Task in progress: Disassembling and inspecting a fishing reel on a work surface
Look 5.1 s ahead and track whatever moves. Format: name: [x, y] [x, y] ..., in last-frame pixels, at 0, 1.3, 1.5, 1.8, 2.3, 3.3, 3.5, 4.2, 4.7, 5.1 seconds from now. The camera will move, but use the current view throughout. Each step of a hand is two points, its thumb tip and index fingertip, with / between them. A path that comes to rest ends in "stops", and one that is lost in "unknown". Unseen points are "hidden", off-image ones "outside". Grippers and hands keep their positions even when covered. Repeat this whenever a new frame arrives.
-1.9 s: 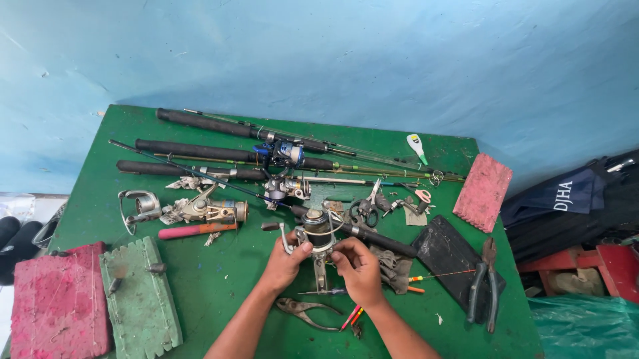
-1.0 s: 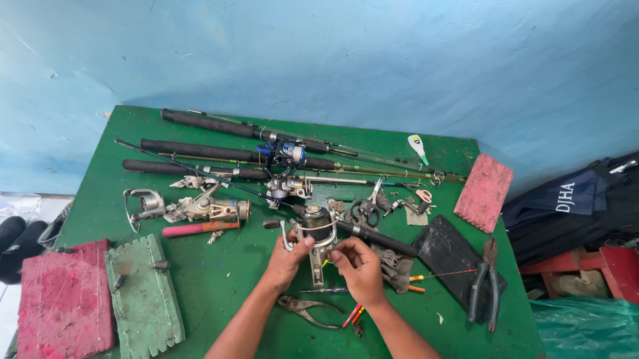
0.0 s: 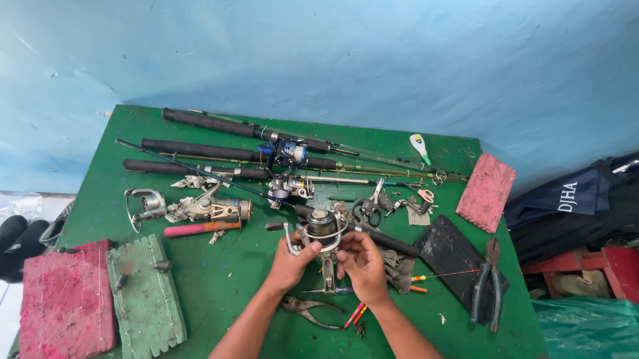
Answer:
right hand: [339, 255]/[342, 240] [340, 254]/[337, 249] [340, 259]/[339, 241] [342, 260]/[343, 236] [340, 252]/[340, 253] [342, 250]/[339, 254] [343, 259]/[343, 235] [341, 263]/[344, 234] [343, 250]/[341, 253] [342, 251]/[340, 254]

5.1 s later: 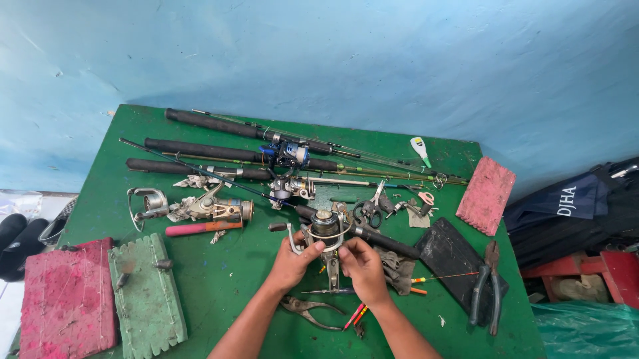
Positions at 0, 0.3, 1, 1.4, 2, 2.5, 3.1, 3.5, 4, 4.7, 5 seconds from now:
right hand: [342, 251]/[340, 255] [342, 259]/[343, 243] [343, 260]/[346, 238] [343, 254]/[342, 251] [341, 259]/[343, 241] [347, 256]/[346, 238] [339, 256]/[339, 250] [342, 252]/[340, 254] [340, 257]/[341, 244] [346, 258]/[350, 232] [342, 258]/[346, 238]

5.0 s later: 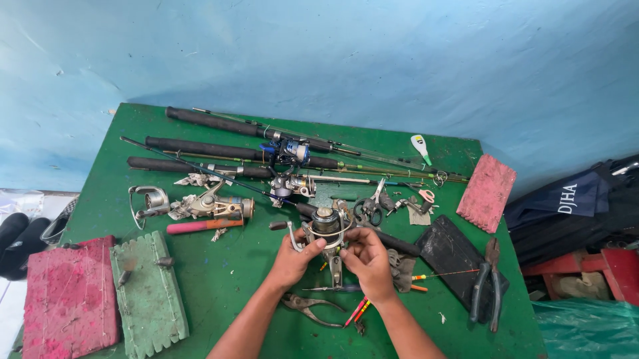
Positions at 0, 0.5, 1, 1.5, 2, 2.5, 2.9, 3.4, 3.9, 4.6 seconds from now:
silver spinning reel with dark spool: [329, 233] [327, 233] [328, 233] [328, 233] [311, 224] [308, 223] [323, 231] [345, 246] [356, 238] [365, 231]
silver reel crank handle with dark knob: [291, 231] [291, 232] [290, 231] [291, 231] [277, 225] [275, 225] [286, 231] [305, 240] [319, 231] [289, 235]
left hand: [322, 245]/[327, 232] [321, 244]/[326, 232] [321, 245]/[325, 233] [322, 245]/[325, 233] [304, 234]/[309, 224] [298, 230]/[308, 221] [315, 240]/[322, 229] [336, 256]/[341, 233] [334, 256]/[337, 239] [292, 254]/[301, 239]
right hand: [343, 256]/[347, 236] [343, 254]/[343, 240] [342, 249]/[341, 242] [344, 246]/[340, 249] [339, 252]/[342, 236] [323, 261]/[324, 246] [329, 273]/[331, 238] [335, 268]/[330, 245] [341, 261]/[338, 234] [351, 255]/[351, 237]

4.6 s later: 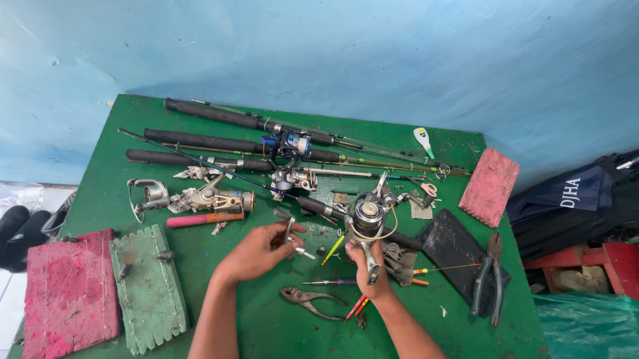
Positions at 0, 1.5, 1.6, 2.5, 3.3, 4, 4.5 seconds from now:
silver spinning reel with dark spool: [367, 225] [346, 240] [340, 243] [327, 241] [329, 250] [326, 259] [323, 266]
left hand: [293, 248]/[302, 233] [346, 262]/[344, 223] [345, 261]/[347, 229] [322, 252]/[333, 222] [319, 257]/[342, 235] [327, 275]/[333, 235] [323, 275]/[326, 271]
right hand: [352, 249]/[352, 231] [338, 261]/[341, 233] [333, 266]/[336, 235] [371, 241]/[358, 255] [362, 248]/[354, 249] [353, 257]/[353, 249] [350, 265]/[351, 264]

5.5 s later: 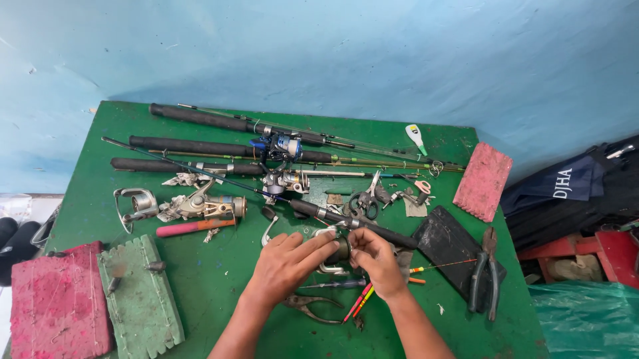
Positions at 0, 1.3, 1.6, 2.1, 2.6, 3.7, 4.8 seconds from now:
left hand: [320, 255]/[334, 239] [316, 254]/[336, 238] [319, 255]/[336, 240] [310, 269]/[329, 236] [318, 276]/[331, 239] [323, 274]/[324, 238] [321, 273]/[321, 243]
right hand: [353, 254]/[348, 243] [356, 243]/[350, 249] [352, 254]/[351, 243] [357, 252]/[353, 231] [354, 255]/[356, 256] [348, 256]/[344, 245] [352, 250]/[345, 237]

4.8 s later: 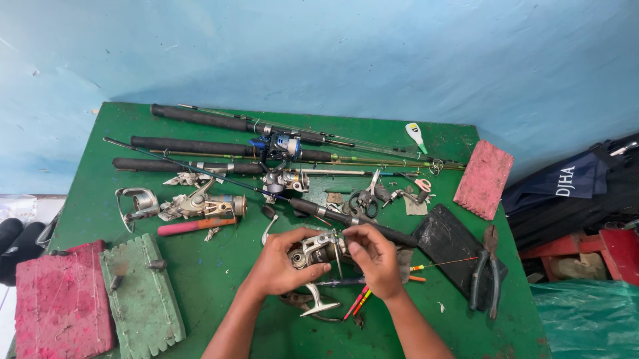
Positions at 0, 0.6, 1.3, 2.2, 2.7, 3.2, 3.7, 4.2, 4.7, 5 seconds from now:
right hand: [352, 247]/[345, 234] [348, 252]/[343, 235] [345, 251]/[340, 237] [344, 248]/[338, 237] [344, 243]/[339, 239] [341, 253]/[336, 242] [343, 250]/[338, 238] [337, 255]/[336, 231] [342, 262]/[343, 246] [349, 260]/[348, 226]

